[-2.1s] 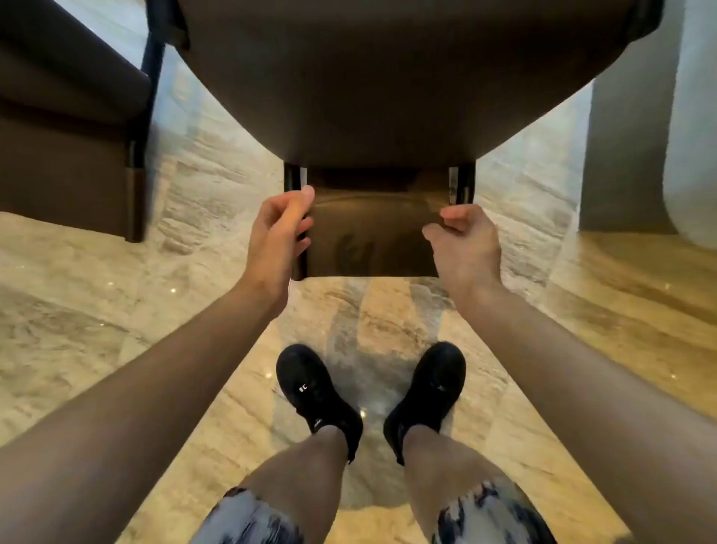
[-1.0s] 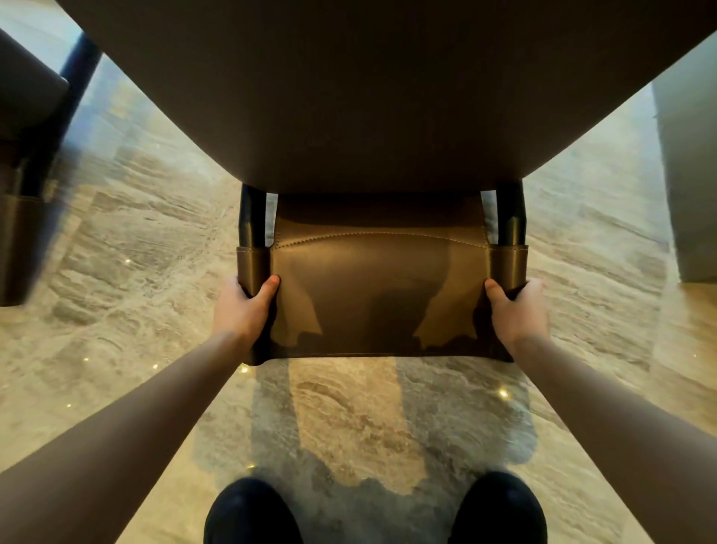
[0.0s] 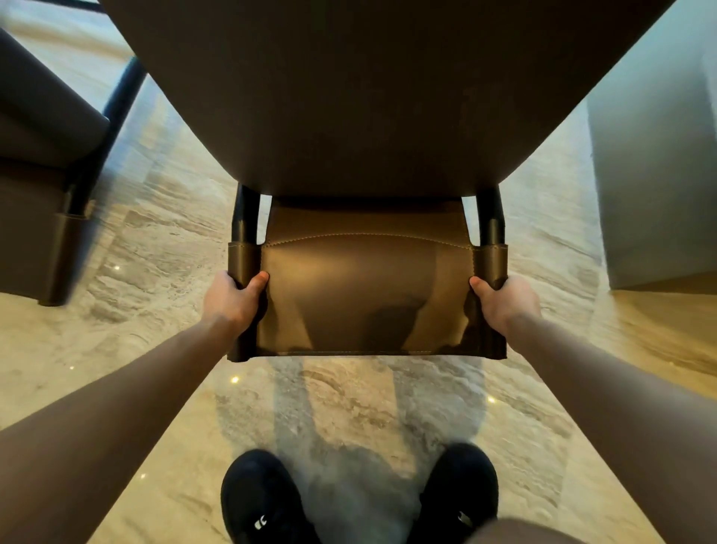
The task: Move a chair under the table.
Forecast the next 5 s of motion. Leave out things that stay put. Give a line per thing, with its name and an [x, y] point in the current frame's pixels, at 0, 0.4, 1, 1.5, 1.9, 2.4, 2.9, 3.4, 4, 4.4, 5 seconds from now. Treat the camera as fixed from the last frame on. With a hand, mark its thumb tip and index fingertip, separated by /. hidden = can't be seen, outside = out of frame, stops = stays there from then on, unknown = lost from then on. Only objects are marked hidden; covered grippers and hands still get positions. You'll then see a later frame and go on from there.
brown leather bar chair with black legs: [372, 168] [378, 47] hidden hidden hidden hidden hidden hidden hidden hidden hidden
left hand: [260, 269]/[245, 279] [182, 227]/[168, 256] unknown
right hand: [475, 275]/[489, 287] [566, 236]/[586, 268] outside unknown

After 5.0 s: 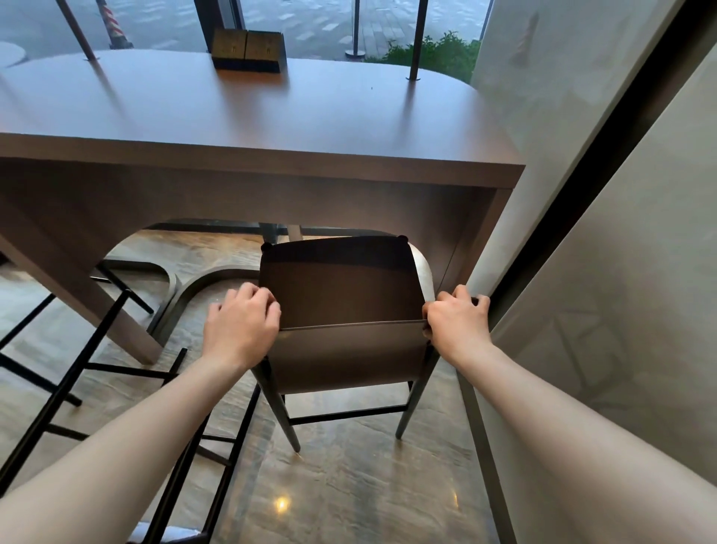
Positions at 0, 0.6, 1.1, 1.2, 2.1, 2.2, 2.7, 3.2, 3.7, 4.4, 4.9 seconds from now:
brown leather bar chair with black legs: [345, 325] [341, 327] [342, 324] [343, 326] [346, 327] [348, 326] [349, 312] [349, 300] [352, 304] [357, 306] [356, 298]
left hand: [270, 303]/[270, 308] [298, 312]/[266, 336] [280, 312]/[249, 318] [264, 321]/[238, 335] [276, 357]/[263, 368] [271, 358]/[259, 364] unknown
right hand: [429, 325]/[429, 312] [429, 336]/[429, 320] [444, 330]/[448, 334] [446, 322]/[446, 321] [426, 340]/[450, 349] unknown

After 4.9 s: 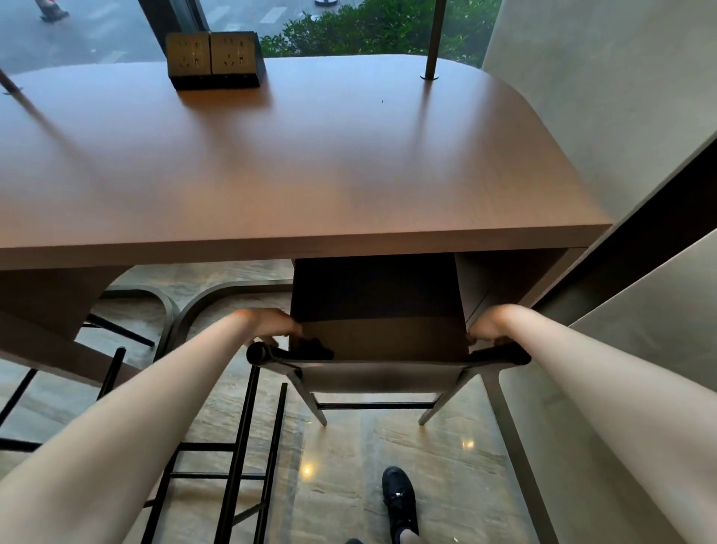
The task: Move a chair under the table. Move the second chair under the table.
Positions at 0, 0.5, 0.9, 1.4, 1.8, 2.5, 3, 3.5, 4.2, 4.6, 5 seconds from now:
left hand: [304, 329]/[298, 328] [314, 336]/[329, 329] outside unknown
right hand: [470, 334]/[480, 336] [368, 347]/[366, 337] outside unknown

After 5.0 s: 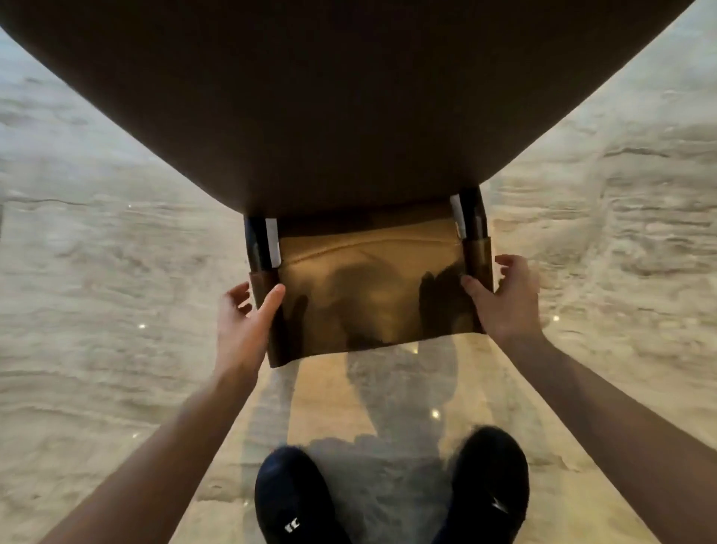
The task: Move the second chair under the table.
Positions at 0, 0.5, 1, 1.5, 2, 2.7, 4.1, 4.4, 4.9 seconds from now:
brown leather bar chair with black legs: [358, 163] [361, 155] [365, 76] hidden hidden hidden hidden hidden hidden
left hand: [277, 285]/[257, 281] [288, 294]/[279, 293] [249, 286]/[236, 294] unknown
right hand: [466, 276]/[493, 260] [470, 287]/[478, 285] [535, 273]/[547, 273] unknown

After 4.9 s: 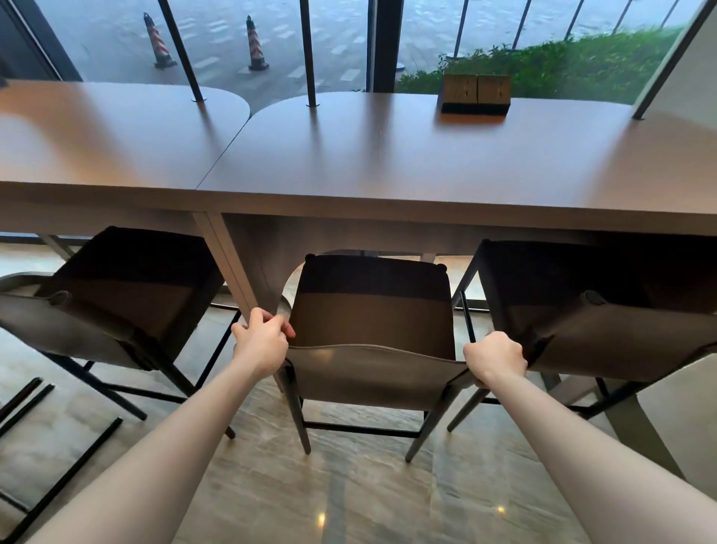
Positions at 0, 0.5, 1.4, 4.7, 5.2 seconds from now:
brown leather bar chair with black legs: [375, 342] [369, 341] [368, 336] [378, 311] [381, 304]
left hand: [271, 328]/[289, 336] [282, 332]/[284, 328] [281, 350]/[270, 366] [312, 302]/[307, 308] [316, 295]/[311, 307]
right hand: [477, 354]/[476, 358] [480, 358]/[478, 362] [473, 366]/[470, 379] unknown

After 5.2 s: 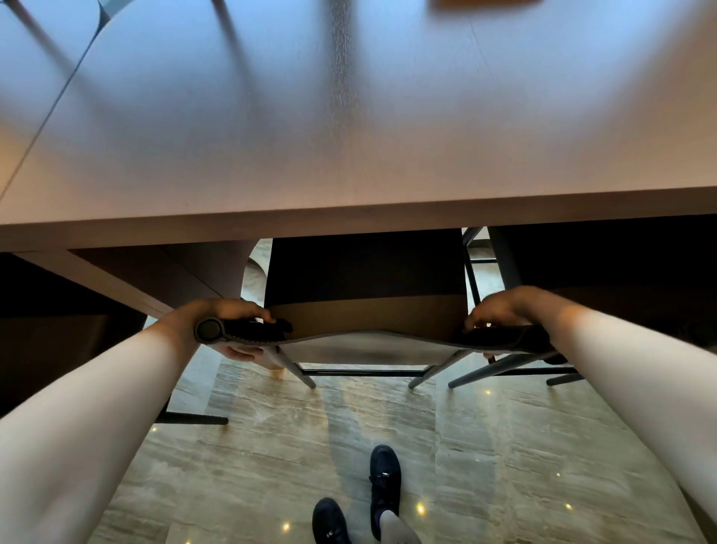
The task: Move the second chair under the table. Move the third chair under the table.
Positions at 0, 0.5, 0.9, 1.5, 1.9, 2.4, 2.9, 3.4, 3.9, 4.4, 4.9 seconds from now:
left hand: [274, 324]/[271, 337] [223, 281]/[241, 281] [109, 419]/[148, 395] unknown
right hand: [468, 329]/[471, 337] [381, 304]/[386, 298] [166, 457]/[165, 431] unknown

